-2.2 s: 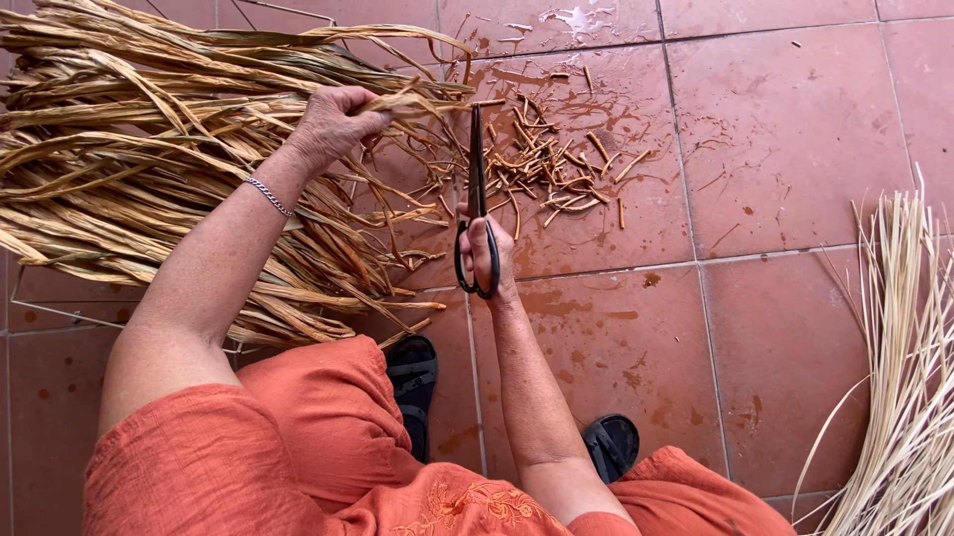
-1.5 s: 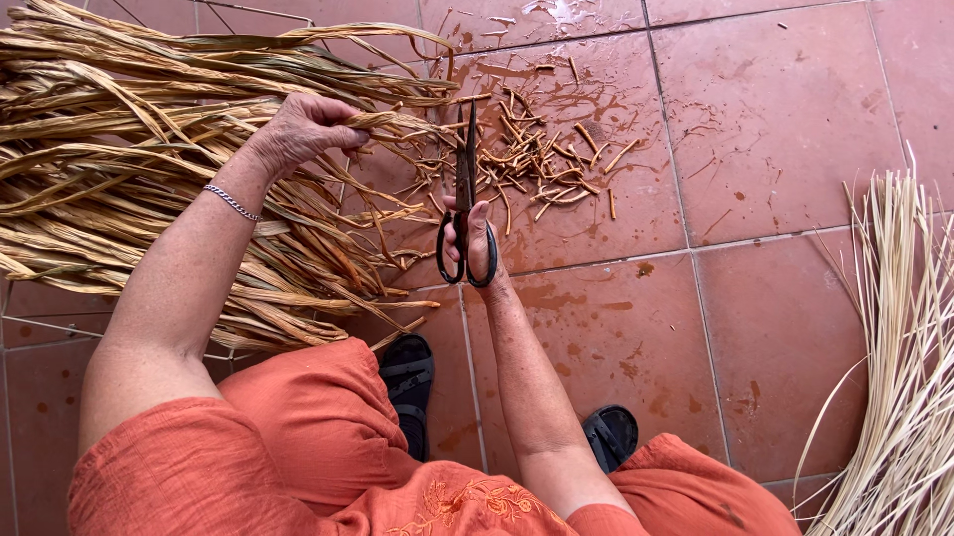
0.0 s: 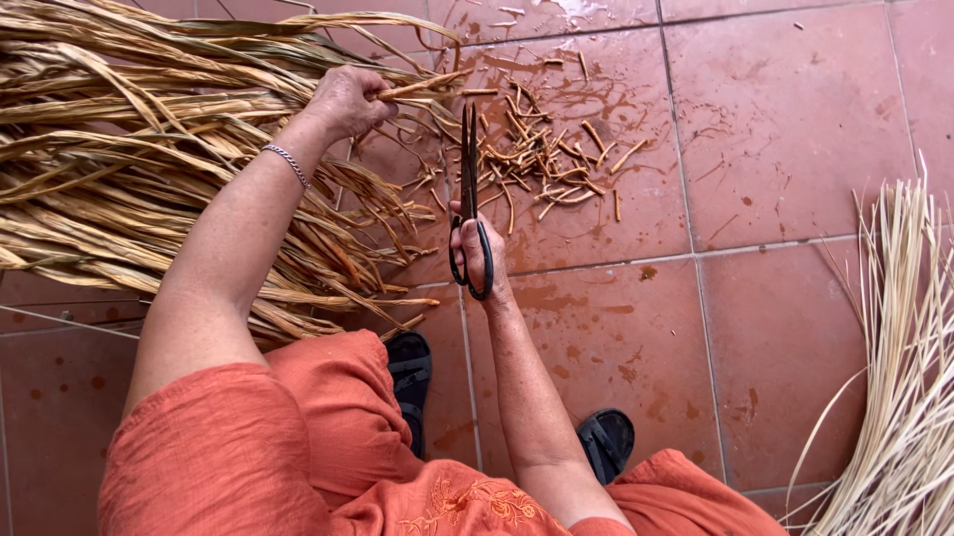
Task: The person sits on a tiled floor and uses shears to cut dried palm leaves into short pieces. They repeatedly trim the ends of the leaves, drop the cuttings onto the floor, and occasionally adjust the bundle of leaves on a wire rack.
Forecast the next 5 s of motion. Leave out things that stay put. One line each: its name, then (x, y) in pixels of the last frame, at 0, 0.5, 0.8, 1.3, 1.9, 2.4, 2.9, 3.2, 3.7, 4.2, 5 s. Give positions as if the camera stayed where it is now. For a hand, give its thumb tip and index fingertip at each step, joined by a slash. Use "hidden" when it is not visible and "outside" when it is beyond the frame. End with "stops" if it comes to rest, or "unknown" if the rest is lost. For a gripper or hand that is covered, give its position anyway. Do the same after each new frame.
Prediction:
black metal shears: (470, 211) (458, 200) (449, 198) (479, 200) (455, 208) (463, 201) (470, 208) (439, 219) (402, 273) (426, 224) (443, 202)
bunch of dried golden-brown palm leaves: (194, 131) (172, 131) (175, 128) (180, 123) (173, 121) (178, 125) (174, 129) (175, 128) (189, 130) (194, 123) (169, 132)
left hand: (392, 112)/(390, 102) (390, 103)/(388, 96) (399, 114)/(396, 103) (388, 92)/(387, 86) (373, 104)/(375, 90) (382, 136)/(383, 122) (386, 148)/(378, 134) (370, 187)/(365, 179) (360, 152)/(354, 121) (364, 111)/(373, 112) (366, 100)/(376, 100)
right hand: (470, 221)/(455, 205) (448, 213)/(455, 189) (437, 210)/(445, 195) (476, 209)/(460, 197) (479, 210)/(437, 201) (477, 208)/(447, 193) (482, 209)/(451, 210) (426, 218)/(429, 234) (374, 267)/(384, 260) (422, 238)/(422, 238) (441, 208)/(428, 211)

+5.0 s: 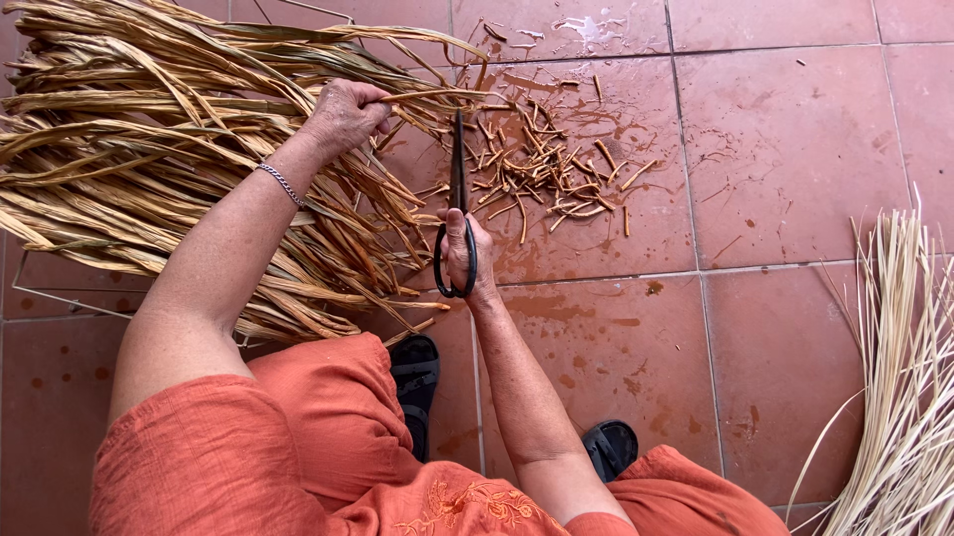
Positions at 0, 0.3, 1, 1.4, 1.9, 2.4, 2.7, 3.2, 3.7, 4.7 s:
black metal shears: (456, 208) (471, 200) (483, 218) (474, 212) (490, 214) (433, 240) (447, 232) (456, 214) (467, 203) (475, 210)
left hand: (386, 107)/(395, 108) (384, 111)/(395, 110) (387, 113)/(384, 119) (386, 110)/(387, 114) (400, 170)/(377, 178) (371, 105)/(368, 84) (359, 108)/(356, 111) (379, 110)/(380, 117) (389, 127)/(387, 121) (381, 104)/(381, 104)
right hand: (455, 214)/(440, 217) (470, 207)/(458, 197) (497, 212)/(465, 216) (487, 216)/(458, 211) (490, 212)/(470, 224) (427, 243)/(435, 266) (445, 237)/(436, 249) (447, 226)/(453, 204) (463, 214)/(459, 195) (491, 210)/(457, 208)

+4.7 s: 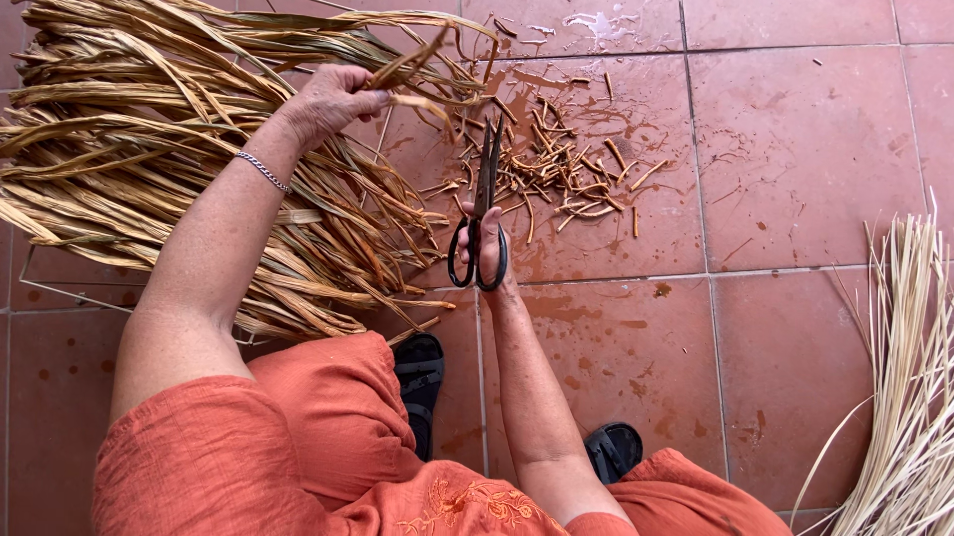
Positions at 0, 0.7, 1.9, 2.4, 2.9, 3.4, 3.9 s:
black metal shears: (481, 208) (463, 218) (484, 224) (462, 227) (461, 216) (474, 218) (461, 227)
left hand: (391, 100)/(390, 101) (359, 110)/(361, 118) (377, 123)/(371, 107) (380, 119)/(383, 89) (393, 150)/(404, 115) (396, 142)/(380, 145) (395, 133)/(384, 118)
right hand: (498, 209)/(463, 206) (493, 206)/(441, 221) (492, 219)/(466, 229) (473, 224)/(446, 233) (479, 211)/(444, 219) (482, 210)/(456, 224) (476, 218)/(444, 231)

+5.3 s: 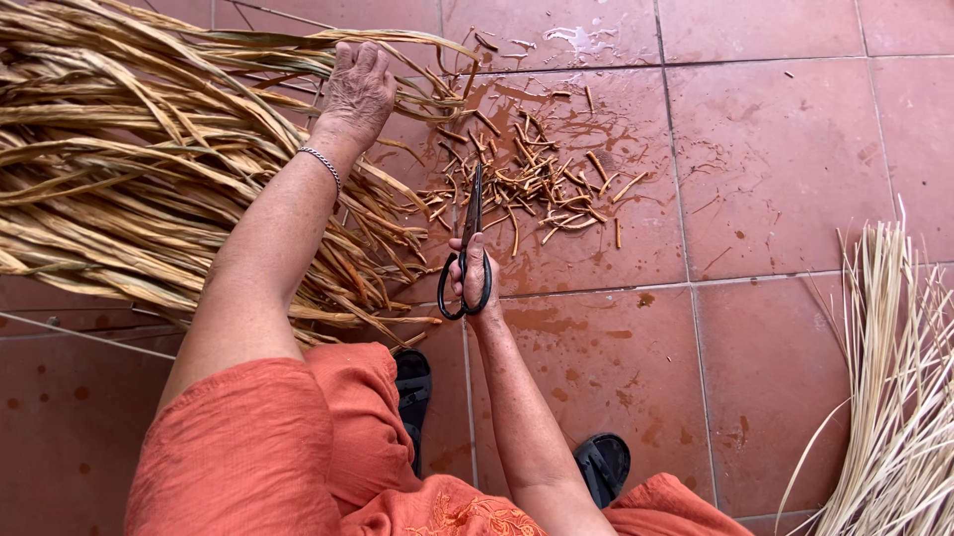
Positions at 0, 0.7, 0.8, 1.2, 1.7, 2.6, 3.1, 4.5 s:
black metal shears: (471, 244) (476, 236) (478, 237) (488, 240) (490, 227) (499, 232) (504, 228) (489, 240)
left hand: (375, 96)/(378, 84) (412, 171)/(379, 152) (425, 169)/(400, 153) (434, 170)/(423, 166) (439, 144)/(444, 153) (433, 161)/(437, 155) (425, 174)/(431, 172) (425, 144)/(438, 143)
right hand: (480, 236)/(452, 244) (490, 233)/(457, 235) (492, 234)/(458, 235) (502, 237)/(470, 238) (511, 242)/(475, 221) (512, 239)/(477, 230) (523, 236)/(485, 229) (509, 237)/(470, 238)

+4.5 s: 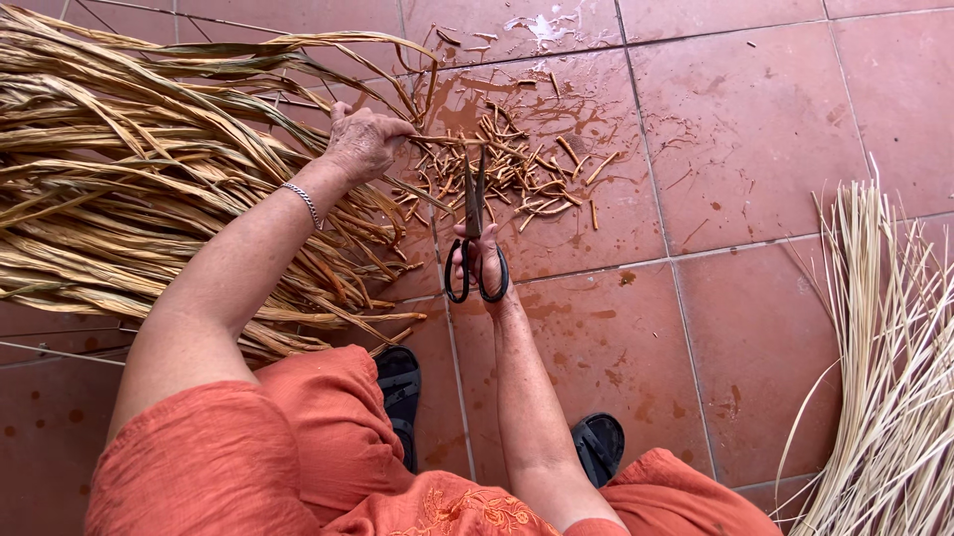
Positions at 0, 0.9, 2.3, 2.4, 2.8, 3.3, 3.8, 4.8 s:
black metal shears: (474, 229) (478, 228) (426, 231) (436, 225) (459, 224) (428, 227) (433, 221) (445, 212)
bunch of dried golden-brown palm leaves: (164, 152) (147, 166) (134, 151) stops
left hand: (401, 138)/(414, 137) (384, 161)/(378, 169) (349, 116)/(355, 118) (355, 132)/(356, 133) (347, 92)/(347, 104) (348, 84)/(354, 95) (362, 112)/(364, 121) (360, 121)/(362, 127)
right hand: (493, 225)/(456, 229) (484, 222)/(460, 235) (429, 239)/(413, 230) (439, 228)/(422, 227) (463, 227)/(441, 224) (427, 236)/(416, 230) (431, 224)/(416, 229) (458, 218)/(428, 202)

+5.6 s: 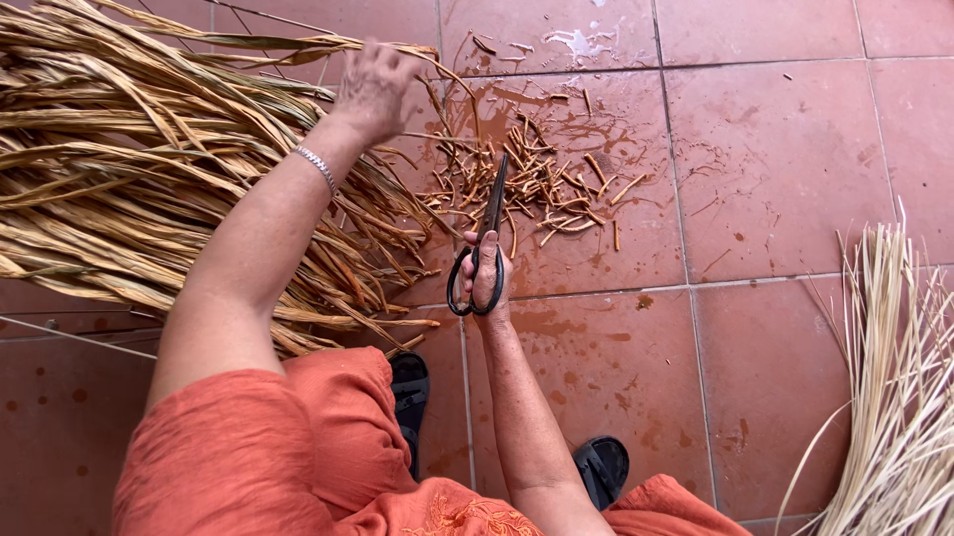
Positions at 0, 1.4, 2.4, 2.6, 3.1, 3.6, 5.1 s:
black metal shears: (486, 238) (473, 235) (469, 222) (465, 225) (485, 228) (457, 240) (504, 232)
bunch of dried golden-brown palm leaves: (171, 143) (171, 134) (165, 132) (165, 132) (166, 131) (175, 125) (145, 165)
left hand: (406, 110)/(407, 72) (404, 110)/(410, 96) (401, 125)/(408, 117) (400, 131)/(408, 121) (396, 128)/(402, 121) (378, 58)/(382, 52) (341, 115)/(352, 89)
right hand: (493, 235)/(466, 239) (481, 244)/(457, 228) (481, 233)/(457, 213) (477, 233)/(453, 217) (491, 227)/(463, 229) (473, 250)/(440, 229) (518, 224)/(486, 229)

